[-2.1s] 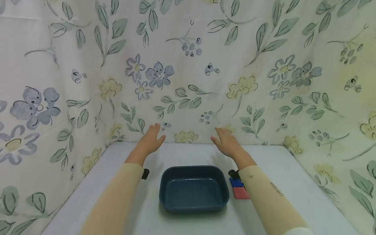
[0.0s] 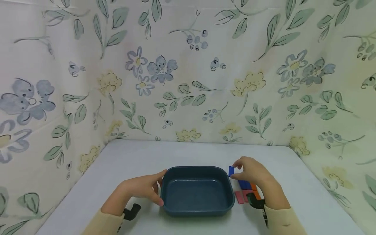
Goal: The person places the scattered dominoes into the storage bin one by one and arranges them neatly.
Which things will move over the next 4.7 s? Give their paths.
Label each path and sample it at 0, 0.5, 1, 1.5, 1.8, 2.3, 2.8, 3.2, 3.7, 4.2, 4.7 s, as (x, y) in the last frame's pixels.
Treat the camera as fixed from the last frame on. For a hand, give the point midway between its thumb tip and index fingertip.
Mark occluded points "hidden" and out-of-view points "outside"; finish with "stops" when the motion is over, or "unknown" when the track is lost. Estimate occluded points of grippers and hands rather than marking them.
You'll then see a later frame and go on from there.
blue domino: (231, 172) (231, 168) (202, 173) (183, 186) (177, 183) (174, 188) stops
right hand: (233, 175) (229, 172) (201, 176) (181, 188) (176, 187) (173, 191) (169, 189) (177, 190) (211, 179) (242, 183) (240, 182)

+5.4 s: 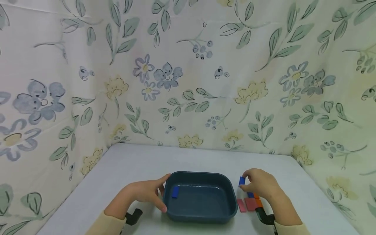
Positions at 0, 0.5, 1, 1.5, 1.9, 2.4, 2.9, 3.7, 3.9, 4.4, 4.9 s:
blue domino: (242, 181) (220, 185) (195, 191) (183, 190) stops
right hand: (242, 186) (220, 190) (194, 196) (182, 194) (181, 195) (176, 194) (175, 196) (200, 196) (205, 195) (231, 180) (248, 190)

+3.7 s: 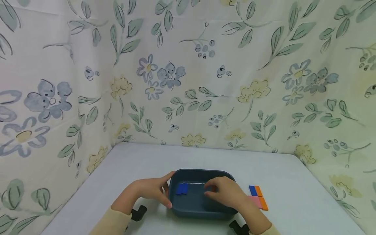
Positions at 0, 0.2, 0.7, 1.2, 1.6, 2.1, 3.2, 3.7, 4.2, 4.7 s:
blue domino: (253, 191) (253, 191) (253, 191) (253, 189) (252, 188) (251, 186) (244, 171) (217, 176) (198, 186) (190, 187)
right hand: (203, 193) (208, 192) (233, 178) (251, 188) (253, 188) (252, 190) (246, 175) (220, 180) (199, 189) (191, 190)

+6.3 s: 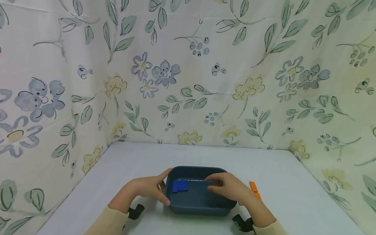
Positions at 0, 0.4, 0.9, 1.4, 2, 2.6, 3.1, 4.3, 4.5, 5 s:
orange domino: (253, 187) (253, 187) (254, 185) (254, 184) (250, 179) (236, 173) (218, 178) (191, 184) stops
right hand: (206, 186) (232, 175) (253, 186) (255, 186) (251, 182) (238, 177) (220, 181) (193, 186) stops

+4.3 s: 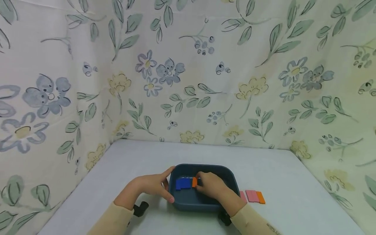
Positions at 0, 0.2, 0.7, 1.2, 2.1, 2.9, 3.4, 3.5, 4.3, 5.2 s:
pink domino: (243, 195) (243, 195) (243, 195) (243, 195) (243, 195) (241, 182) (239, 175) (236, 178) (199, 189) (183, 197)
right hand: (196, 184) (195, 184) (194, 183) (205, 183) (245, 198) (243, 185) (241, 178) (237, 180) (201, 192) (183, 201)

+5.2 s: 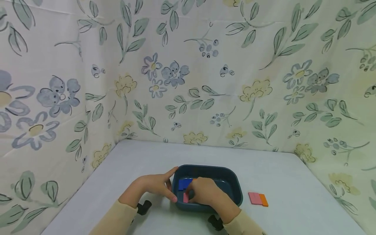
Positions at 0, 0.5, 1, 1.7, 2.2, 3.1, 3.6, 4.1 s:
right hand: (186, 201) (180, 201) (182, 200) (188, 193) (205, 193) (244, 189) (254, 198) (255, 199)

